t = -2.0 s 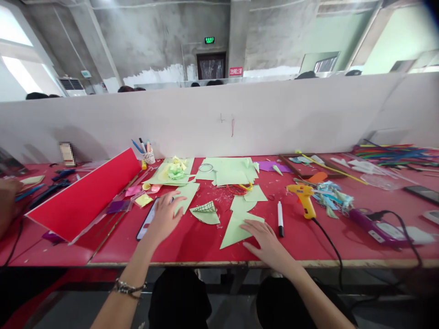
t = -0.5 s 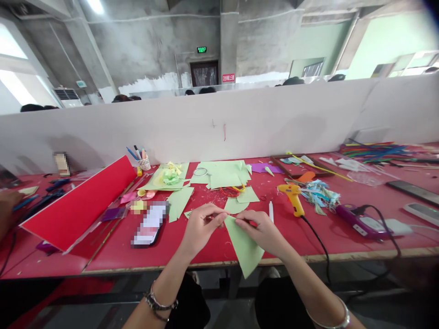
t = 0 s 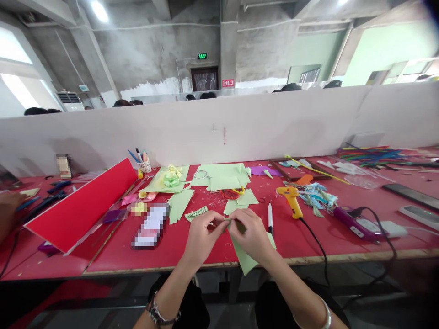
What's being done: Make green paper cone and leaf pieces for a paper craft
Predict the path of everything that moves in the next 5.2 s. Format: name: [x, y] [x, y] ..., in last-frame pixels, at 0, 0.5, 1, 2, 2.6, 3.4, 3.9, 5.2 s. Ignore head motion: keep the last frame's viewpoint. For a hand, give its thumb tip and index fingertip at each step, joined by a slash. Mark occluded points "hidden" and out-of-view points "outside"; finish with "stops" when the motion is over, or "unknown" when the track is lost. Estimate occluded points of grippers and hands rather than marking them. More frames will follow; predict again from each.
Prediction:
creased light green paper sheet: [248, 252] [228, 247] [216, 231] [232, 237] [230, 235] [231, 234] [229, 237] [230, 231]
left hand: [229, 221]/[227, 227] [201, 215]/[200, 226] [191, 223]/[193, 225] [223, 254]/[232, 250] [221, 244]/[218, 248] [221, 244]/[219, 243] [219, 249]/[223, 248] [232, 263]/[234, 245]
right hand: [233, 221]/[230, 228] [246, 230]/[243, 235] [237, 231]/[235, 232] [240, 253]/[231, 246] [234, 243]/[234, 240] [236, 241]/[237, 245] [242, 247]/[237, 246] [236, 239]/[238, 241]

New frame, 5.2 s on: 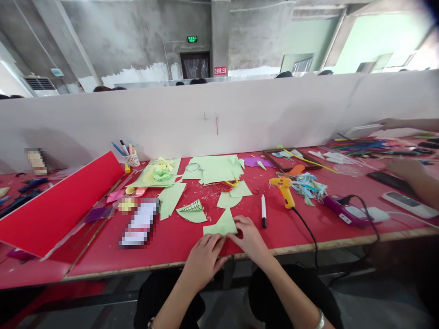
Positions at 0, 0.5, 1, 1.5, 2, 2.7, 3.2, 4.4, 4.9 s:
creased light green paper sheet: [223, 225] [222, 228] [217, 240] [239, 262] [242, 259] [227, 234] [231, 244] [229, 252] [242, 239]
left hand: [225, 258]/[227, 239] [215, 262]/[216, 239] [208, 257]/[210, 258] [214, 235]/[213, 238] [242, 267]/[229, 243] [208, 240]/[218, 230] [215, 242]/[218, 226] [211, 234]/[210, 245] [187, 231]/[189, 237]
right hand: [229, 232]/[231, 235] [240, 232]/[236, 227] [219, 261]/[213, 244] [219, 228]/[220, 233] [223, 223]/[224, 228] [231, 234]/[222, 219] [231, 229]/[229, 230] [231, 234]/[226, 229] [234, 224]/[235, 231]

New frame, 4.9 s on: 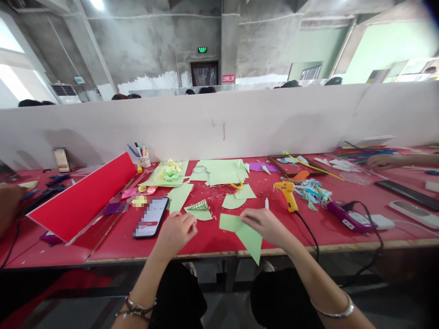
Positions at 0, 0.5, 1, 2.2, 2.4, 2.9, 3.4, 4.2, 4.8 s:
creased light green paper sheet: [245, 233] [221, 217] [227, 209] [229, 208] [231, 211] [230, 211] [229, 214] [226, 210] [231, 206]
left hand: [195, 224]/[197, 230] [212, 213]/[208, 202] [222, 210]/[210, 192] [221, 193]/[222, 195] [223, 193]/[223, 202] [225, 192]/[219, 203] [225, 191]/[217, 203] [222, 191]/[214, 202] [222, 191]/[213, 201]
right hand: [239, 219]/[239, 227] [233, 216]/[226, 218] [231, 205]/[232, 203] [229, 196]/[234, 202] [230, 193]/[239, 201] [231, 192]/[240, 201] [229, 194]/[239, 203] [228, 197]/[238, 205] [235, 192]/[245, 201]

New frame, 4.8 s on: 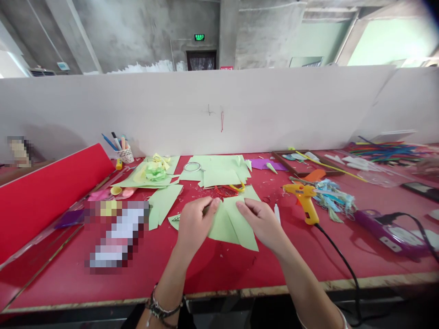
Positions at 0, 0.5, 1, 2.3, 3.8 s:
creased light green paper sheet: [233, 224] [229, 211] [223, 211] [214, 212] [230, 203]
left hand: [218, 200]/[205, 215] [211, 196]/[199, 212] [206, 195]/[195, 212] [208, 197]/[207, 204] [218, 205]/[221, 192]
right hand: [237, 203]/[253, 215] [239, 204]/[254, 217] [240, 205]/[252, 216] [224, 218]/[220, 194] [248, 201]/[254, 199]

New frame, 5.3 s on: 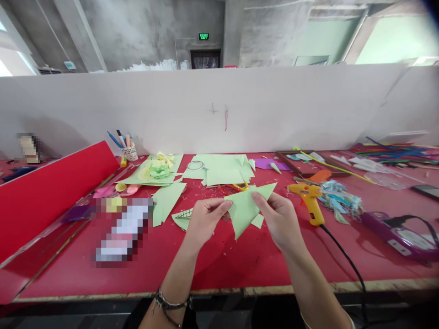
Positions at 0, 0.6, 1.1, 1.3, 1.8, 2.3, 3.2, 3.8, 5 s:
creased light green paper sheet: [245, 207] [247, 214] [243, 212] [242, 211] [242, 203] [238, 198] [227, 188] [238, 209] [253, 192]
left hand: [232, 201]/[232, 212] [234, 203]/[233, 216] [230, 201]/[227, 217] [229, 200]/[225, 217] [227, 198]/[227, 212] [221, 194]/[223, 205] [216, 194]/[215, 198] [242, 215]/[233, 228] [188, 202]/[184, 197]
right hand: [253, 194]/[247, 199] [269, 189]/[259, 203] [253, 197]/[265, 221] [249, 199]/[257, 225] [241, 205]/[249, 234] [234, 212]/[241, 240] [228, 213]/[240, 183] [242, 233]/[236, 196] [261, 197]/[261, 204]

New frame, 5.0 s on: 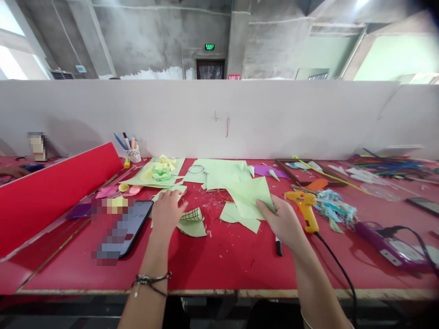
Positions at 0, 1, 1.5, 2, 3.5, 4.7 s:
creased light green paper sheet: [250, 196] [227, 209] [227, 207] [238, 199] [249, 198] [239, 203]
green paper cone with black grid: [191, 216] [191, 216] [192, 216] [182, 204] hidden [181, 206]
long light green paper offcut: [175, 190] [175, 190] [175, 190] [175, 190] [192, 182] [196, 187]
left hand: [188, 204]/[184, 199] [169, 196]/[167, 195] [182, 210]/[175, 197] [176, 194]/[173, 195] [187, 187]/[187, 189] [221, 211]/[226, 204]
right hand: [257, 202]/[257, 208] [234, 209]/[230, 205] [234, 208]/[231, 202] [244, 203]/[241, 199] [259, 200]/[259, 200] [255, 203]/[255, 207]

